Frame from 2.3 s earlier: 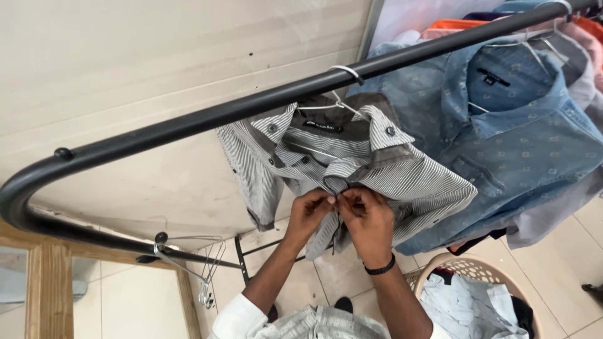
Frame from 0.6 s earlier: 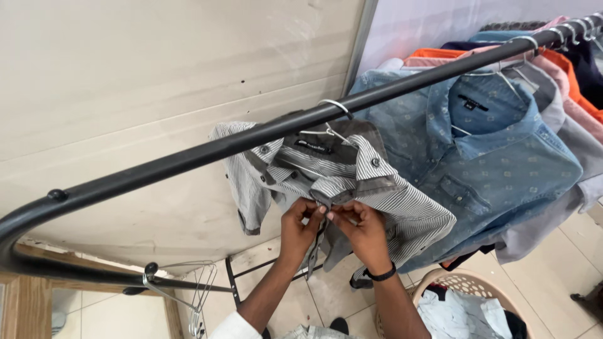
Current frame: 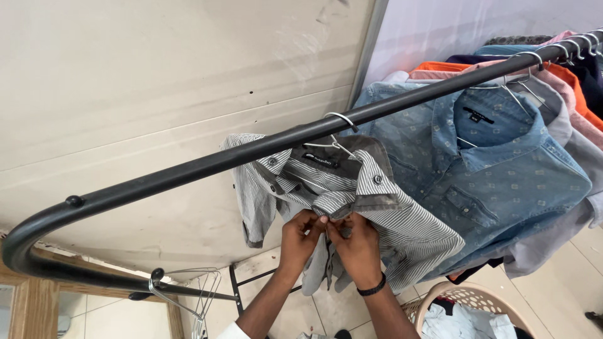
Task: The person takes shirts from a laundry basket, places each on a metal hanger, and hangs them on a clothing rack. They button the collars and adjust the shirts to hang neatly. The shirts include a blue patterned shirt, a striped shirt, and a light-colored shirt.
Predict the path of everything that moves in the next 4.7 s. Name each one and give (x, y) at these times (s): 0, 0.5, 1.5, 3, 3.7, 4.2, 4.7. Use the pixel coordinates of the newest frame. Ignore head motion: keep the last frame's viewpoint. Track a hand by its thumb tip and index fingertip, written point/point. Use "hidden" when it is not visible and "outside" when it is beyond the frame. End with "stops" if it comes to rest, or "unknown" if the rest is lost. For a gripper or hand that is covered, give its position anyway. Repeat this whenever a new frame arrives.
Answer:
grey striped shirt with dark collar and its hanger: (341, 207) (342, 203) (346, 206) (321, 224) (328, 221) (331, 213) (333, 214)
left hand: (326, 219)/(324, 222) (321, 217)/(314, 223) (271, 200)/(254, 189) (285, 125)/(280, 113) (285, 153)/(285, 159) (273, 107)/(271, 98) (291, 163)/(270, 139)
right hand: (329, 226)/(341, 215) (330, 226)/(331, 228) (318, 248)/(351, 237) (418, 168)/(428, 163) (410, 172)/(419, 164) (419, 148)/(424, 125) (381, 180)/(406, 169)

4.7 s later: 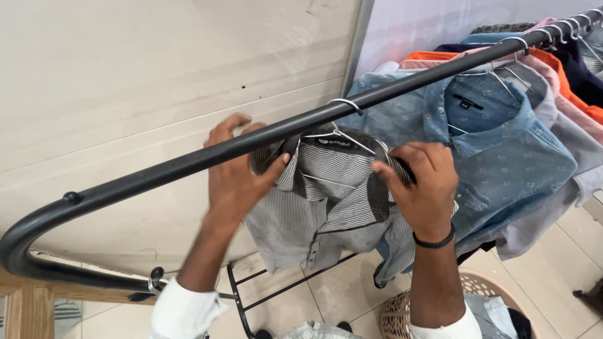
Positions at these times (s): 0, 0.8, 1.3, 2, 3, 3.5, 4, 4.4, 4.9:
grey striped shirt with dark collar and its hanger: (330, 202) (325, 215) (330, 207) (337, 206) (348, 205) (343, 202) (344, 203) (343, 202) (347, 207)
left hand: (285, 158)/(262, 136) (259, 125)/(239, 141) (270, 216)/(265, 201) (320, 197)/(318, 195) (333, 211)/(326, 213) (331, 211)/(324, 211) (333, 214)/(327, 211) (331, 210)/(326, 209) (328, 216)/(327, 214)
right hand: (372, 166)/(395, 154) (396, 155)/(409, 143) (380, 199)/(406, 202) (342, 217)/(346, 217) (343, 213)/(345, 212) (340, 215)/(343, 212) (340, 216)/(343, 215) (343, 220)/(341, 216) (340, 222)/(341, 216)

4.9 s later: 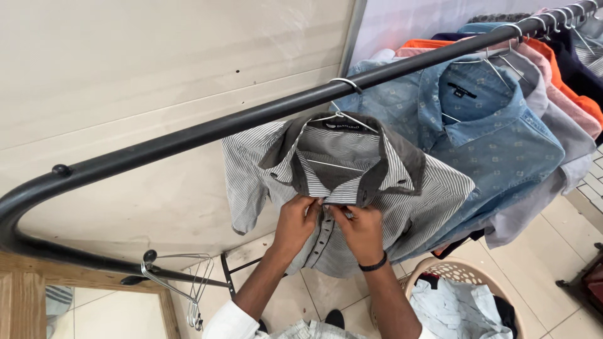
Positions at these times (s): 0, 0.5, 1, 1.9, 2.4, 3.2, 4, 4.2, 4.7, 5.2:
grey striped shirt with dark collar and its hanger: (339, 193) (341, 192) (339, 187) (338, 195) (333, 195) (335, 185) (333, 185) (333, 181) (330, 187) (322, 199)
left hand: (320, 201)/(319, 199) (317, 207)/(324, 202) (330, 214)/(326, 200) (323, 206)/(325, 204) (297, 192)/(297, 195) (323, 191)/(318, 198) (321, 185)/(317, 196) (325, 192)/(316, 188) (318, 190)/(315, 195) (294, 185)/(297, 181)
right hand: (332, 207)/(333, 201) (326, 207)/(334, 204) (337, 210)/(339, 208) (336, 209)/(335, 208) (350, 206)/(357, 205) (331, 200)/(337, 196) (331, 193)/(331, 189) (332, 188)/(333, 186) (330, 196)/(334, 193) (330, 221)/(326, 216)

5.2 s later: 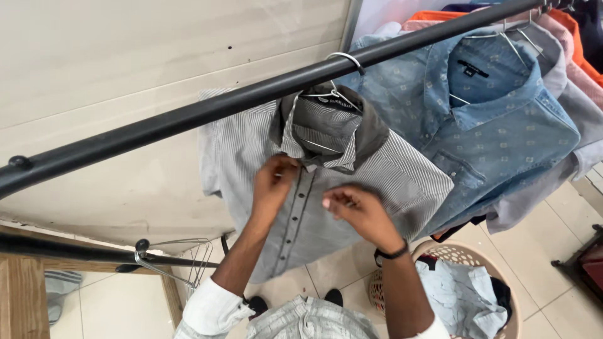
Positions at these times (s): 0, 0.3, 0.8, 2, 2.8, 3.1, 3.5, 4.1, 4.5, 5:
grey striped shirt with dark collar and its hanger: (320, 184) (312, 177) (323, 171) (404, 151) (421, 147) (421, 143) (329, 180) stops
silver wire hanger: hidden hidden hidden hidden hidden hidden hidden hidden (159, 277) (183, 270)
left hand: (292, 168)/(294, 165) (240, 130)/(236, 125) (286, 88)/(282, 85) (347, 48)/(347, 43) (393, 63)/(409, 27) (366, 101)/(355, 82) (265, 168)/(268, 162) (126, 282)/(143, 281) (121, 282)/(138, 282) (162, 280)/(173, 279)
right hand: (328, 206)/(325, 201) (396, 194)/(395, 191) (380, 129)/(396, 114) (548, 130)/(549, 137) (496, 114)/(523, 88) (422, 150)/(449, 126) (308, 185)/(318, 152) (178, 259)/(168, 224) (151, 266)/(135, 240) (163, 242)/(152, 215)

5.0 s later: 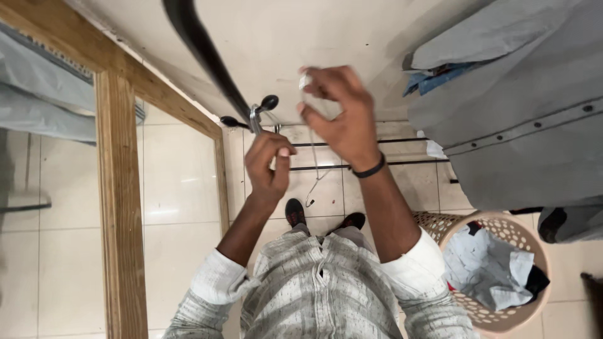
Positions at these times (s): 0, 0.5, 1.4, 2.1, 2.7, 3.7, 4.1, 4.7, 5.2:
silver wire hanger: (312, 141) (484, 137) (597, 302) (500, 282) (500, 275) (494, 262) (461, 234) (460, 203) (428, 149)
pale blue shirt: (488, 268) (488, 268) (488, 268) (488, 268) (537, 269) (514, 270) (496, 270) (497, 262) (453, 229)
left hand: (284, 143)/(290, 147) (371, 156)/(391, 153) outside/(563, 331) (508, 300)/(506, 305) (505, 294)/(505, 303) (499, 274)/(487, 263) (436, 271)/(445, 271) (437, 241)/(443, 234) (402, 194)/(409, 185)
right hand: (301, 104)/(306, 68) (574, 111)/(570, 108) outside (491, 290)/(498, 285) (470, 270)/(476, 260) (505, 308)/(502, 290) (497, 318)/(495, 302) (497, 264)/(498, 235) (472, 217)/(469, 192)

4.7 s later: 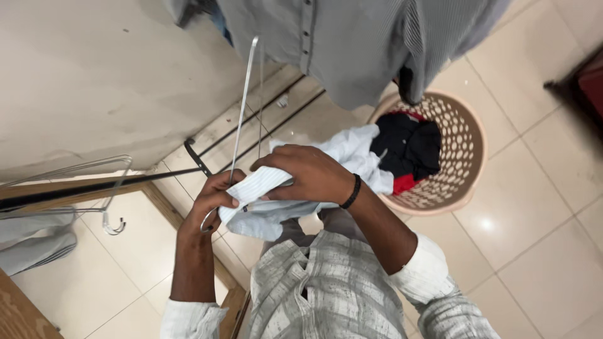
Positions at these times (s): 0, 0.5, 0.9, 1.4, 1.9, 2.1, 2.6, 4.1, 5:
silver wire hanger: (240, 151) (160, 120) (92, 103) (126, 127) (176, 122) (171, 115) (198, 98) (252, 94) (258, 75)
pale blue shirt: (301, 188) (258, 181) (222, 168) (252, 129) (303, 94) (301, 105) (280, 127) (290, 116) (309, 116)
left hand: (232, 204)/(247, 190) (163, 181)/(176, 165) (112, 136)/(126, 126) (102, 115)/(128, 106) (124, 111)/(130, 116) (121, 107)/(133, 117) (170, 88)/(185, 104) (198, 88)/(214, 88) (255, 111)/(245, 72)
right hand: (268, 200)/(259, 168) (180, 177)/(171, 151) (162, 130)/(157, 114) (251, 87)/(251, 72) (282, 28)/(281, 9) (273, 39)/(267, 16) (231, 89)/(218, 57) (312, 73)/(306, 68) (272, 84)/(265, 71)

